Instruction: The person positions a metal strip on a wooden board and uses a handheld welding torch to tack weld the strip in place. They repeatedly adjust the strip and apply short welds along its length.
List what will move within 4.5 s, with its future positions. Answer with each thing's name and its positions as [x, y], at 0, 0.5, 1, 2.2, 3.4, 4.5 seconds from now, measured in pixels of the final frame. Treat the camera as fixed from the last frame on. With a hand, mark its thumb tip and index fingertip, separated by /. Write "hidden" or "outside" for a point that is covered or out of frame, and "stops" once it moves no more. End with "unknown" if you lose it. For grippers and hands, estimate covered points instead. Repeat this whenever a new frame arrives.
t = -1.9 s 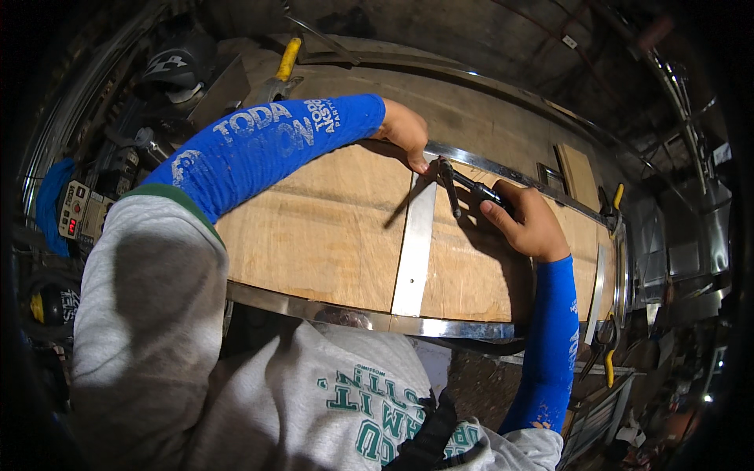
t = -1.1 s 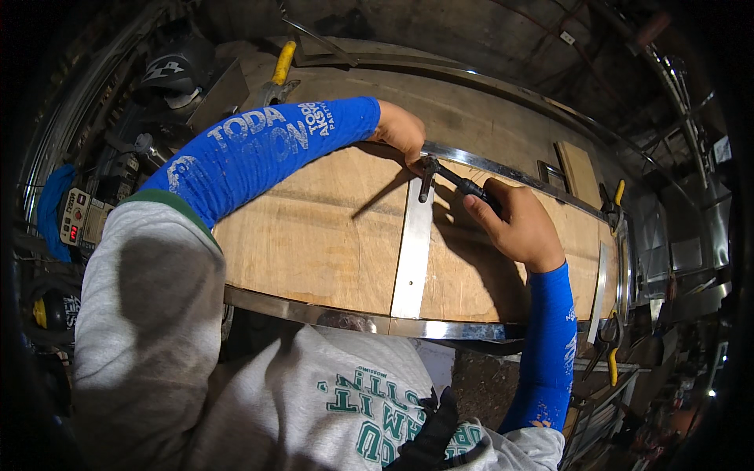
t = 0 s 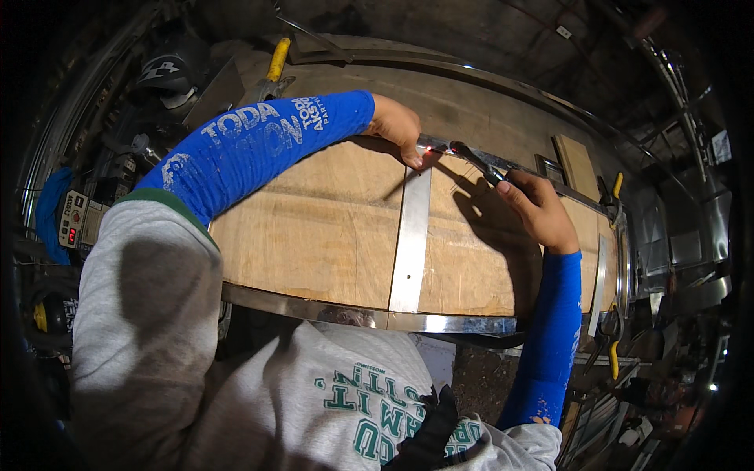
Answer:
black TIG welding torch with pink nozzle: [483, 167] [465, 170] [464, 170] [479, 167] [460, 164] [470, 172]
left hand: [412, 170]/[411, 165] [411, 169]/[411, 164] [413, 169]/[412, 163] [408, 166]/[409, 163] [444, 134]/[429, 149] [450, 101]/[429, 140]
right hand: [498, 184]/[504, 200] [478, 184]/[484, 201] [479, 184]/[488, 204] [490, 179]/[491, 195] [478, 181]/[492, 200] [490, 185]/[488, 193]

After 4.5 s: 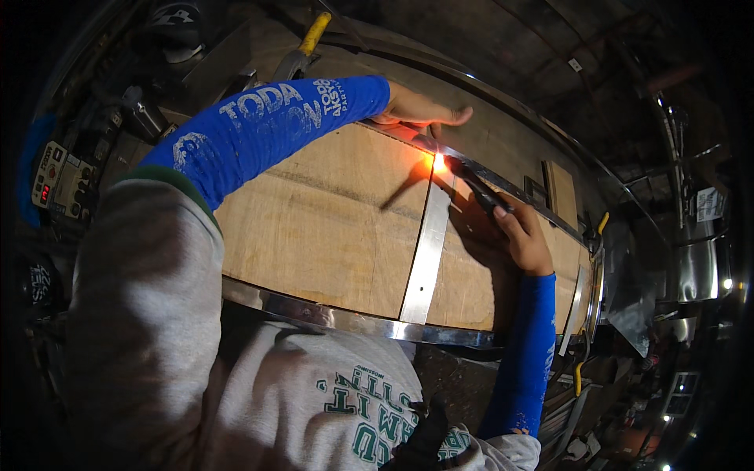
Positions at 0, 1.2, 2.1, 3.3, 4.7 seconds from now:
black TIG welding torch with pink nozzle: [478, 188] [545, 379] [553, 335] [576, 287] [575, 297]
flat metal strip with two holes: [574, 306] [574, 306] [542, 276] [548, 257] [540, 249]
left hand: [473, 116]/[437, 146] [373, 56]/[346, 84] [386, 62]/[363, 81] [508, 293]/[521, 247] [505, 290]/[525, 245]
right hand: [497, 205]/[491, 211] [543, 366]/[540, 369] [524, 312]/[529, 322] [550, 297]/[547, 310] [549, 301]/[550, 311]

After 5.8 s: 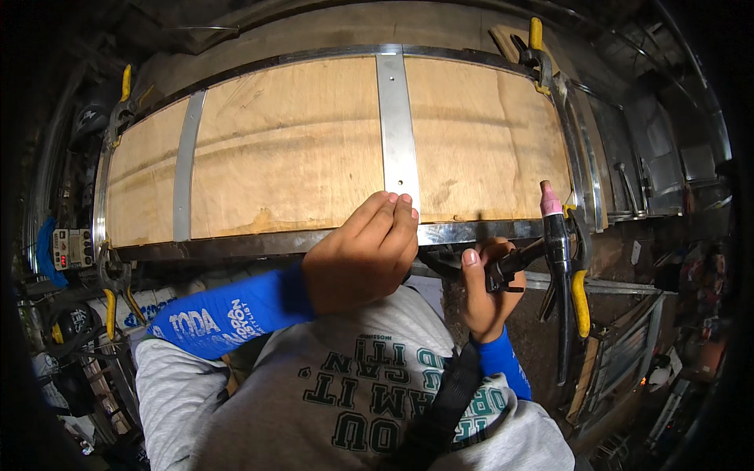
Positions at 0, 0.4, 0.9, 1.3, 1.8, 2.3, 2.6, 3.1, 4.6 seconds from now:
black TIG welding torch with pink nozzle: [533, 251] [529, 252] [514, 247] [520, 253] [520, 255] [503, 260] [497, 248] [484, 262] [704, 236]
flat metal strip with two holes: [398, 135] [398, 137] [399, 138] [404, 133] [402, 136] [402, 140] [410, 138] [416, 143] [396, 119]
left hand: [399, 241]/[405, 210] [396, 243]/[405, 210] [401, 239]/[408, 212] [413, 235]/[419, 208] [413, 236]/[420, 213] [385, 152]/[403, 107] [419, 83]/[405, 30] [431, 98]/[427, 87] [358, 269]/[427, 187]
right hand: [467, 249]/[477, 261] [468, 253]/[476, 266] [433, 232]/[445, 231] [438, 228]/[450, 243] [438, 228]/[448, 245] [429, 228]/[441, 230] [431, 216]/[444, 208] [437, 220]/[452, 213] [673, 253]/[665, 244]

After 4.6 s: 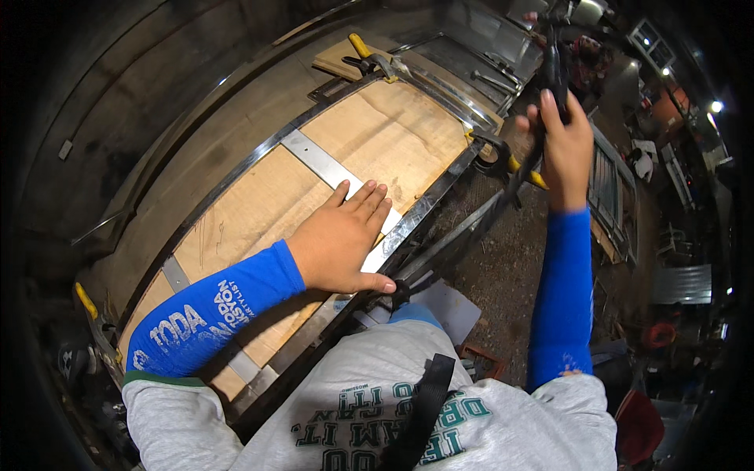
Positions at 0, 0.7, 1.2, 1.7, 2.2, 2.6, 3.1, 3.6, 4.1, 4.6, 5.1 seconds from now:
black TIG welding torch with pink nozzle: [554, 65] [457, 95] hidden hidden hidden hidden hidden hidden hidden hidden hidden
flat metal strip with two holes: [333, 173] [345, 178] [345, 178] [345, 178] [312, 148] [391, 219] [311, 143] [360, 172] [344, 180] [350, 178] [336, 185]
left hand: [390, 284]/[383, 199] [367, 227]/[359, 189] [434, 233]/[433, 231] [394, 212]/[379, 199] [394, 204]/[382, 193] [394, 205]/[383, 194] [393, 213]/[386, 202] [311, 206]/[294, 194] [305, 138]/[291, 148] [309, 134]/[298, 143] [295, 147]/[292, 146]
right hand: [545, 93]/[537, 94] [440, 89]/[461, 90] [437, 85]/[441, 80] [305, 158]/[279, 103] [322, 235]/[289, 195] [302, 194]/[283, 140] [302, 212]/[287, 154] [343, 30]/[362, 55] [324, 77]/[344, 98] [344, 63]/[366, 85] [409, 249]/[394, 255]

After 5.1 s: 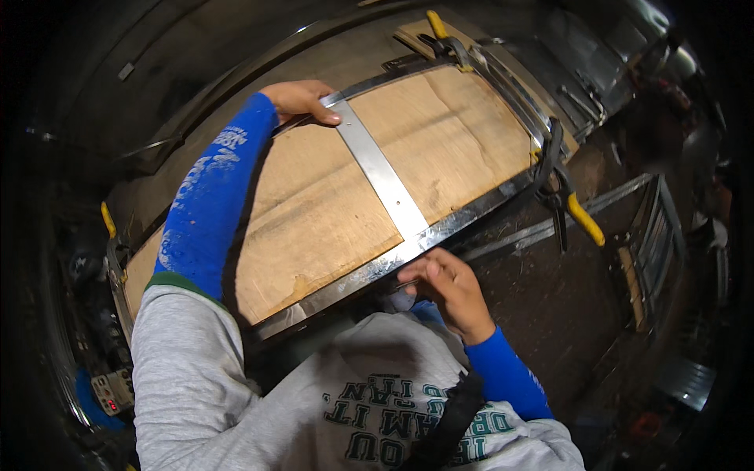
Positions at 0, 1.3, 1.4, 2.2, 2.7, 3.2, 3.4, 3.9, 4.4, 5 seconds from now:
black TIG welding torch with pink nozzle: hidden hidden hidden hidden [547, 99] [534, 114] [514, 161] [520, 191] [496, 208] [479, 212]
left hand: [340, 120]/[340, 118] [348, 110]/[348, 111] [346, 108]/[345, 108] [395, 276]/[420, 257] [397, 245]/[405, 236] [405, 265]/[390, 246] [419, 283]/[408, 246] [423, 284]/[431, 270] [419, 278]/[429, 259] [414, 273]/[426, 257]
right hand: [428, 262]/[413, 262] [420, 226]/[410, 230] [418, 224]/[409, 228] [548, 92]/[552, 117] [549, 100]/[542, 102] [569, 149]/[563, 89] [561, 194]/[553, 137] [558, 226]/[553, 169] [536, 235]/[522, 185] [531, 236]/[503, 191]

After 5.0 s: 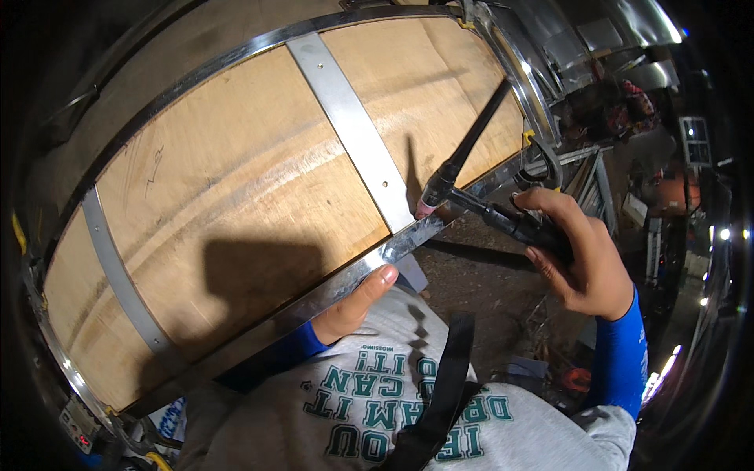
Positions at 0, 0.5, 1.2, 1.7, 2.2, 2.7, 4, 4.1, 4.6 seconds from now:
black TIG welding torch with pink nozzle: [485, 212] [480, 205] [483, 206] [472, 218] [469, 224] [409, 212] [402, 206] [408, 210] [412, 191]
left hand: [391, 270]/[400, 246] [387, 266]/[398, 241] [392, 277]/[397, 242] [396, 283]/[405, 265] [392, 282]/[396, 243] [304, 267]/[328, 240] [283, 266]/[314, 192] [309, 272]/[320, 196] [332, 276]/[309, 184]
right hand: [538, 248]/[526, 199] [534, 246]/[520, 198] [535, 249]/[531, 187] [528, 262]/[523, 206] [524, 265]/[518, 213] [472, 239]/[448, 192] [463, 228]/[447, 187] [464, 229]/[450, 186] [469, 219]/[458, 170]

